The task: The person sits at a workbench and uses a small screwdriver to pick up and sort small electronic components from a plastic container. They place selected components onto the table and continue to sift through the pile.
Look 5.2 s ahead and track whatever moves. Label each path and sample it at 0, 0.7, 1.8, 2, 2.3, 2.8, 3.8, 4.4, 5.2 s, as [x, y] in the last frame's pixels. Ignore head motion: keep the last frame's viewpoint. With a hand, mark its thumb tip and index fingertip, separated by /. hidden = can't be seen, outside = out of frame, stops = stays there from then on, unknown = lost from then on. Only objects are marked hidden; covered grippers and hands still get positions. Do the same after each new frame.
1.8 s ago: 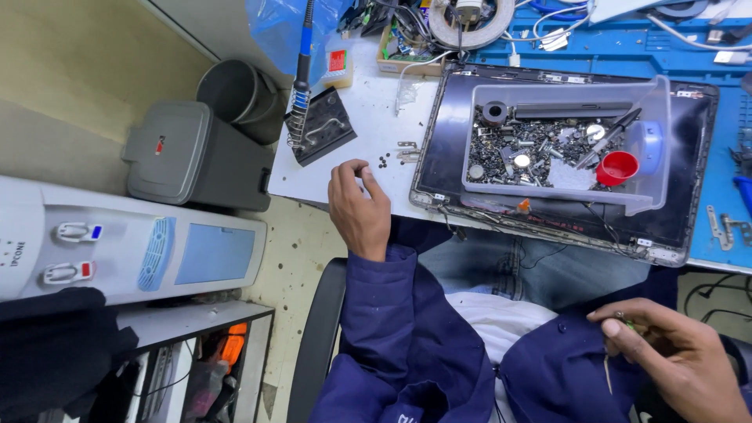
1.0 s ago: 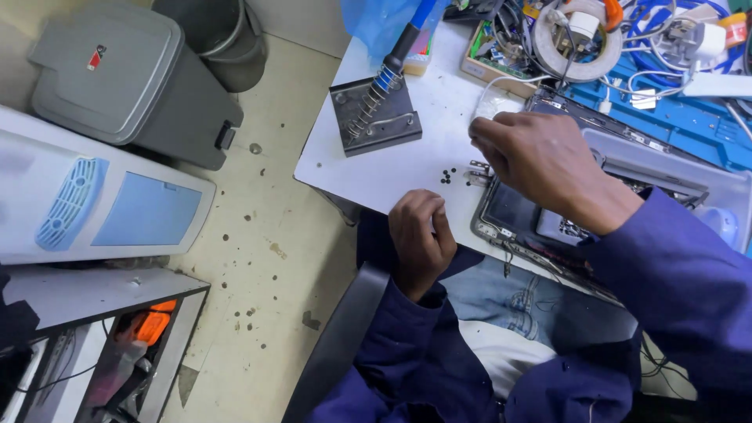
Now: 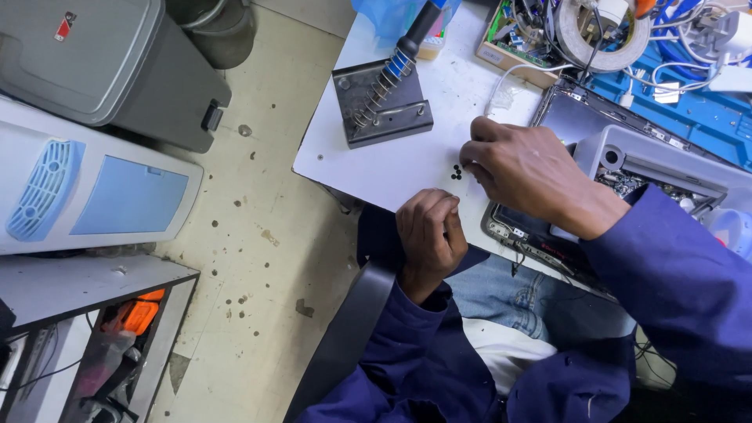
small green screwdriver: hidden [711, 365] outside outside outside outside outside outside outside
tiny dark screw with nut: [463, 166] hidden outside outside outside outside [723, 418] [695, 402] [701, 404]
left hand: [450, 205]/[458, 201] [531, 269]/[534, 266] outside outside outside outside outside/[711, 414] [700, 396]/[690, 390] [703, 398]/[696, 395]
right hand: [474, 170]/[476, 169] [662, 364]/[652, 355] outside outside outside outside outside/[734, 422] outside outside

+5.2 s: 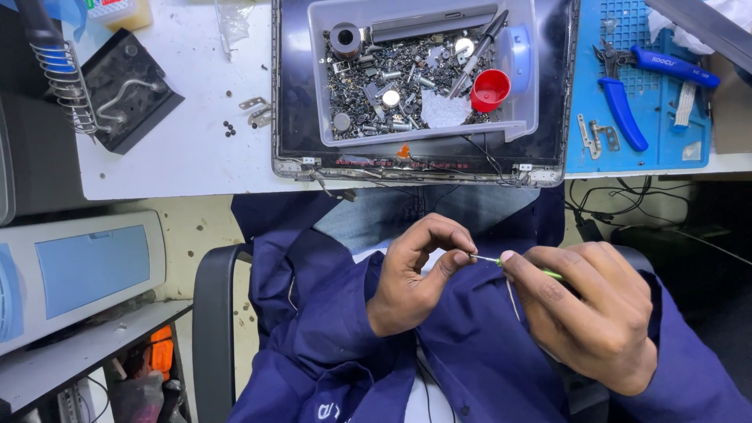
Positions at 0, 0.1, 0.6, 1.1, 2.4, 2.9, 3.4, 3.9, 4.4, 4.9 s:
small green screwdriver: [535, 270] [533, 270] [510, 266] [525, 262] [509, 261] [519, 272] [525, 282] [523, 284] [532, 284] [504, 272]
tiny dark screw with nut: [474, 256] [473, 256] [468, 256] [466, 254] [466, 259] [463, 258] [456, 256] [452, 254] [460, 263] [470, 276]
left hand: [469, 250]/[469, 249] [468, 251]/[469, 251] [469, 253]/[462, 249] [465, 250]/[458, 251] [454, 251]/[458, 254] [458, 248]/[455, 258] [445, 243]/[449, 254] [444, 242]/[449, 252] [465, 257]/[464, 260] [464, 267]/[461, 269]
right hand: [516, 269]/[509, 260] [515, 269]/[509, 258] [505, 269]/[504, 261] [513, 268]/[501, 250] [510, 269]/[511, 248] [516, 278]/[525, 254] [530, 279]/[533, 273] [531, 277]/[534, 276] [536, 287]/[542, 277] [513, 272]/[502, 267]

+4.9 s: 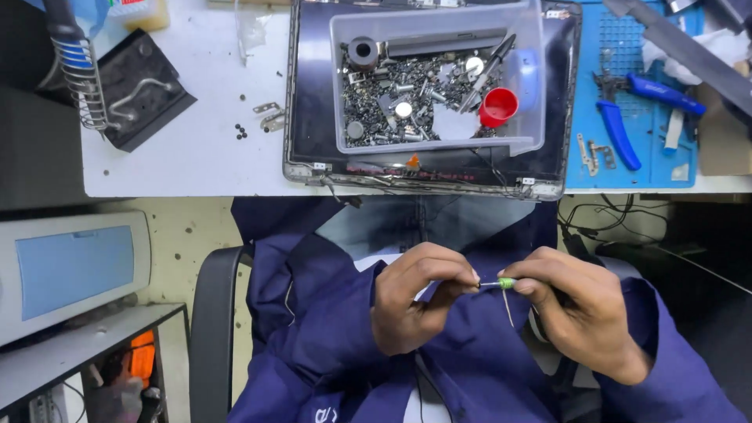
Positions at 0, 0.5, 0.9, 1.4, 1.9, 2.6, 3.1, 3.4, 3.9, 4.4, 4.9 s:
small green screwdriver: [509, 283] [510, 285] [514, 283] [516, 280] [514, 279] [534, 280] [524, 297] [516, 295] [514, 272] [503, 265] [535, 257]
tiny dark screw with nut: [479, 286] [481, 284] [481, 282] [480, 282] [475, 279] [472, 273] [468, 280] [468, 281] [332, 202] [226, 140] [230, 140]
left hand: [474, 277]/[472, 279] [482, 280]/[476, 275] [484, 280]/[476, 273] [481, 285]/[474, 276] [477, 277]/[466, 273] [465, 263]/[464, 269] [450, 261]/[462, 276] [446, 264]/[461, 279] [261, 171]/[281, 169] [220, 144]/[222, 141] [288, 138]/[289, 121]
right hand: [519, 283]/[506, 278] [521, 282]/[506, 284] [518, 286]/[511, 276] [512, 287]/[521, 275] [511, 284]/[524, 275] [543, 285]/[520, 272] [519, 297]/[515, 285] [513, 298]/[510, 280] [522, 267]/[519, 260] [511, 269]/[508, 253] [539, 260]/[535, 236]

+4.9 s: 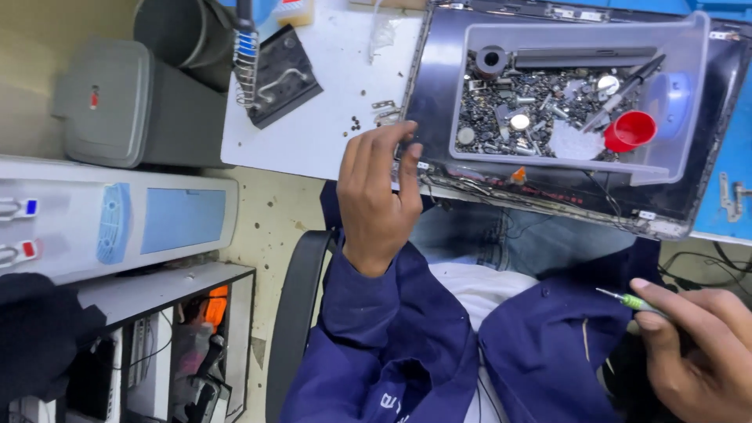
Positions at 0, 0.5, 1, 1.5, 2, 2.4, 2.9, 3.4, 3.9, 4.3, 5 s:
small green screwdriver: [638, 304] [689, 270] [628, 184] [559, 87] [538, 108] [543, 111] [568, 82] [586, 80] [563, 85] [558, 80] [539, 93]
clear plastic container of screws: [576, 99] [576, 99] [575, 104] [555, 99] [550, 97] [552, 97] [553, 97] [555, 97] [556, 99] [555, 94] [554, 92]
left hand: [411, 146]/[413, 131] [518, 165]/[483, 89] [476, 141]/[459, 90] [456, 133]/[451, 97] [450, 125]/[450, 94] [449, 126]/[452, 96] [450, 125]/[453, 98] [453, 125]/[454, 96] [459, 125]/[453, 95] [452, 122]/[454, 93] [452, 121]/[453, 94]
right hand: [644, 309]/[642, 282] [679, 274]/[710, 263] [733, 255]/[690, 204] [518, 122]/[529, 132] [529, 125]/[520, 133] [532, 125]/[534, 137] [547, 95]/[545, 119] [572, 96]/[563, 120] [554, 90]/[553, 121] [536, 100]/[527, 119] [524, 107]/[519, 131]

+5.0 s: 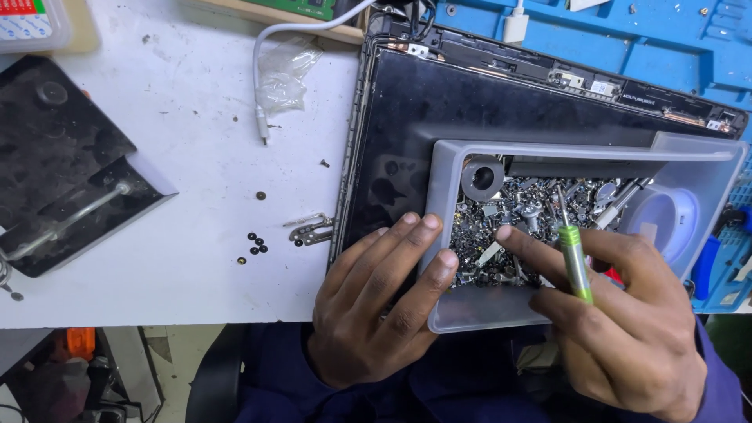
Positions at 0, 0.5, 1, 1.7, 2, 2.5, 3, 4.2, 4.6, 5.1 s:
small green screwdriver: [575, 261] [557, 254] [536, 247] [491, 292] [518, 281] [538, 271] [543, 269] [744, 283] outside [701, 251]
clear plastic container of screws: [578, 231] [571, 228] [577, 229] [574, 226] [571, 225] [580, 222] [576, 225] [592, 238] [576, 223] [576, 227]
red plastic cap: [613, 276] [613, 276] [613, 276] [613, 276] [613, 276] [613, 276] [613, 276] [640, 264] [655, 259] [638, 263]
left hand: [441, 282]/[449, 260] [437, 273]/[448, 259] [439, 271]/[450, 258] [445, 290]/[446, 253] [450, 285]/[446, 251] [464, 301]/[446, 253] [459, 295]/[446, 252] [468, 304]/[442, 254] [482, 298]/[437, 251] [485, 297]/[442, 252]
right hand: [566, 308]/[537, 301] [550, 300]/[535, 304] [524, 282]/[530, 283] [501, 336]/[493, 332] [524, 326]/[510, 328] [533, 322]/[507, 302] [541, 312]/[518, 299] [702, 345]/[673, 302] [735, 335]/[683, 284] [663, 285]/[649, 263]

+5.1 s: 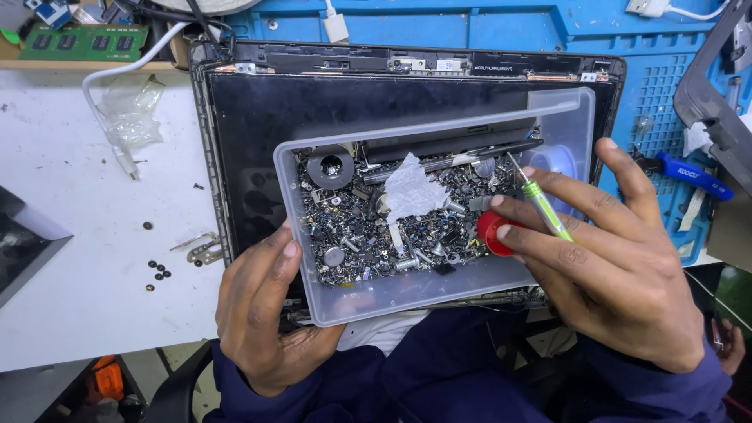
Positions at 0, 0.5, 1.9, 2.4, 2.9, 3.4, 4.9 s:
small green screwdriver: [546, 211] [612, 208] [700, 216] [552, 303] [550, 316] [486, 276] [512, 266]
red plastic cap: [497, 233] [506, 179] stops
left hand: [363, 289]/[292, 253] [358, 295]/[289, 255] [359, 299]/[290, 260] [349, 311]/[293, 264] [346, 307]/[294, 264] [345, 302]/[293, 262] [344, 292]/[293, 262]
right hand: [525, 251]/[497, 231] [533, 229]/[540, 223] [620, 238]/[640, 190] [548, 344]/[522, 276] [548, 338]/[522, 287] [476, 363]/[474, 307] [490, 343]/[510, 307]

